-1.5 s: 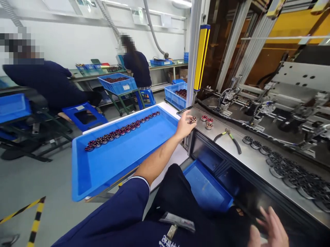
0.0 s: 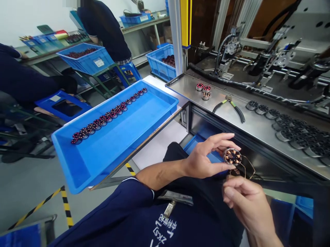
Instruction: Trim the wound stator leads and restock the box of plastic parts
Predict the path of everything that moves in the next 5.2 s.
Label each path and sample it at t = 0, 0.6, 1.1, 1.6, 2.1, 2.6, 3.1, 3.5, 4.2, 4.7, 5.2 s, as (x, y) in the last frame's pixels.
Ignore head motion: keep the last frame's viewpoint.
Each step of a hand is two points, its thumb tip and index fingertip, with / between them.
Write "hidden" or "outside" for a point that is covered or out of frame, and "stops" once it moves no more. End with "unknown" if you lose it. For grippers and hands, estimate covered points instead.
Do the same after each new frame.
copper-wound stator: (233, 158) (237, 165) (243, 170) (239, 164) (241, 170) (243, 174) (242, 169) (243, 173) (246, 172) (254, 181) (257, 178)
left hand: (236, 173)/(236, 135) (240, 186)/(241, 141) (238, 183)/(251, 149) (242, 185)/(247, 158) (248, 188)/(247, 164) (249, 190)/(253, 168) (249, 190)/(251, 165) (249, 191)/(252, 169) (251, 189)/(257, 168) (263, 202)/(266, 180) (268, 210)/(273, 173)
right hand: (223, 187)/(222, 190) (240, 178)/(242, 193) (257, 186)/(260, 184) (249, 174)/(250, 179) (253, 173)/(250, 175) (258, 169)/(254, 171) (252, 180)/(252, 187) (254, 183)/(256, 187) (249, 190)/(252, 190) (252, 192)/(261, 191) (264, 193)/(263, 196)

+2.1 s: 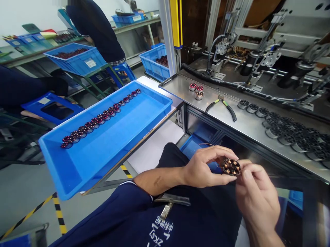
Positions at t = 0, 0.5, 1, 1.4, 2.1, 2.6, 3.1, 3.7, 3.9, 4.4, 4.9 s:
copper-wound stator: (232, 167) (233, 172) (233, 167) (233, 170) (235, 169) (242, 178) (246, 175) (251, 177) (249, 175) (251, 183) (252, 179)
left hand: (238, 185)/(237, 161) (238, 187)/(242, 166) (238, 187)/(240, 162) (239, 188)/(241, 166) (240, 186)/(245, 165) (250, 198)/(253, 176) (254, 206)/(258, 170) (254, 208)/(253, 165) (249, 181)/(255, 170) (241, 185)/(243, 168) (263, 213)/(246, 173)
right hand: (242, 170)/(240, 172) (247, 166)/(244, 168) (242, 177)/(242, 184) (244, 180)/(245, 184) (238, 187)/(240, 186) (241, 188)/(247, 187) (253, 189)/(252, 192) (263, 182)/(262, 185) (259, 181)/(259, 184) (263, 187)/(260, 190) (260, 182)/(255, 186)

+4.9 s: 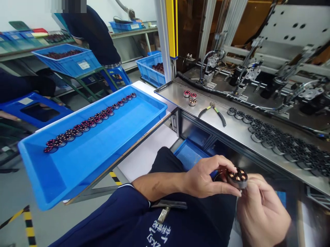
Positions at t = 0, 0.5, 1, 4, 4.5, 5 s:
copper-wound stator: (238, 178) (239, 184) (242, 186) (233, 170) (231, 162) (237, 174)
left hand: (246, 207)/(232, 173) (235, 197)/(240, 183) (239, 190)/(243, 183) (239, 189)/(237, 164) (234, 177)/(229, 160) (232, 196)/(235, 152)
right hand: (244, 181)/(241, 185) (240, 177)/(237, 184) (250, 194)/(249, 201) unknown

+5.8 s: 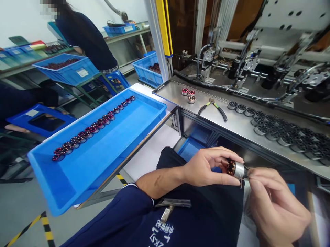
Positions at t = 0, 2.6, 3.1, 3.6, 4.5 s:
copper-wound stator: (237, 169) hidden hidden (175, 138) (196, 160)
green and black wire cutters: (212, 106) hidden hidden (215, 175) (216, 183)

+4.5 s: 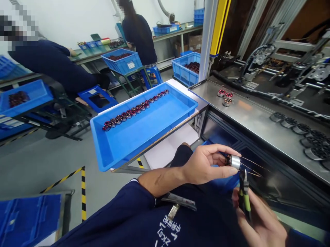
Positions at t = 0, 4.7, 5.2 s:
copper-wound stator: (233, 162) (149, 101) hidden
left hand: (240, 176)/(241, 157) (151, 104)/(148, 98) (167, 102)/(163, 99)

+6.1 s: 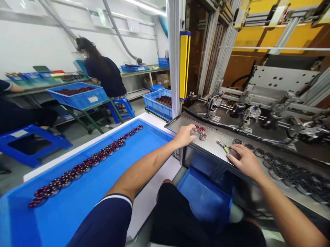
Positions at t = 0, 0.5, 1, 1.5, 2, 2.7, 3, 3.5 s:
copper-wound stator: (202, 136) (203, 135) (199, 136) (218, 174) (249, 219) outside outside (244, 246)
green and black wire cutters: (227, 149) (233, 153) (233, 152) (218, 143) (220, 146) stops
left hand: (193, 137)/(194, 129) (204, 140)/(202, 127) (204, 141)/(197, 127) (225, 186)/(216, 164) (249, 232)/(248, 200) outside/(250, 226) outside/(261, 237) outside/(239, 216)
right hand: (228, 154)/(229, 149) (233, 143)/(233, 149) (251, 165)/(247, 162) (221, 150)/(219, 150) (264, 231)/(262, 245) outside outside outside

